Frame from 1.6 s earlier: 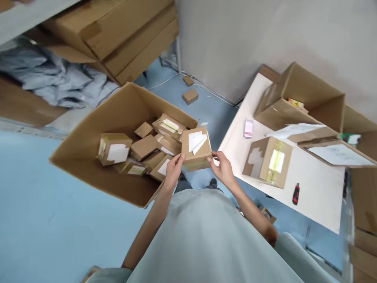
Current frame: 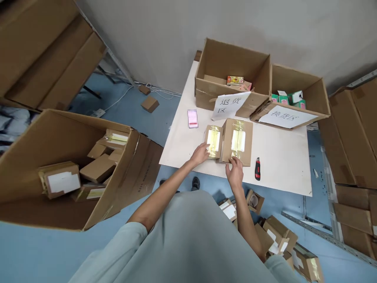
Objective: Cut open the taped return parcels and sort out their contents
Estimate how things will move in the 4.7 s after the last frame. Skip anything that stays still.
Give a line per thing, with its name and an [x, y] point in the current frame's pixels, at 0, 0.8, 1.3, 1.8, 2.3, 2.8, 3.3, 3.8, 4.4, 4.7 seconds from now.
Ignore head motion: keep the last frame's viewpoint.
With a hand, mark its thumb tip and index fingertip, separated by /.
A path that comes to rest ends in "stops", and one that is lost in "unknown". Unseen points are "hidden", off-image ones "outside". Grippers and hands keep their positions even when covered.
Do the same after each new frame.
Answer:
medium yellow-taped parcel with white labels: [60, 180] [60, 180] [60, 180] [61, 181] [62, 182] [47, 180] [112, 148] [198, 140] [211, 141] [211, 141]
left hand: [208, 153]/[210, 145] [96, 194]/[102, 191] [71, 198]/[74, 195] unknown
right hand: [228, 163]/[227, 159] [113, 176]/[116, 174] [88, 181]/[90, 181] [85, 181]/[86, 181] [93, 176]/[92, 178] [62, 175]/[63, 169] [136, 167]/[139, 164] [218, 165]/[226, 154] [208, 162]/[215, 152] [167, 170]/[171, 158]

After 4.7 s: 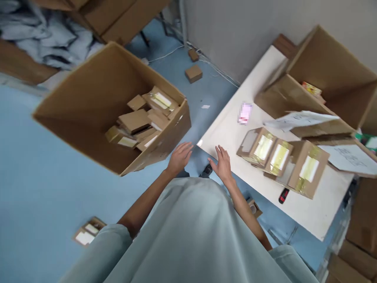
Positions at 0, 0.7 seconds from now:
left hand: [191, 152]/[194, 148] [139, 152]/[137, 145]
right hand: [209, 157]/[214, 147] [147, 142]/[148, 132]

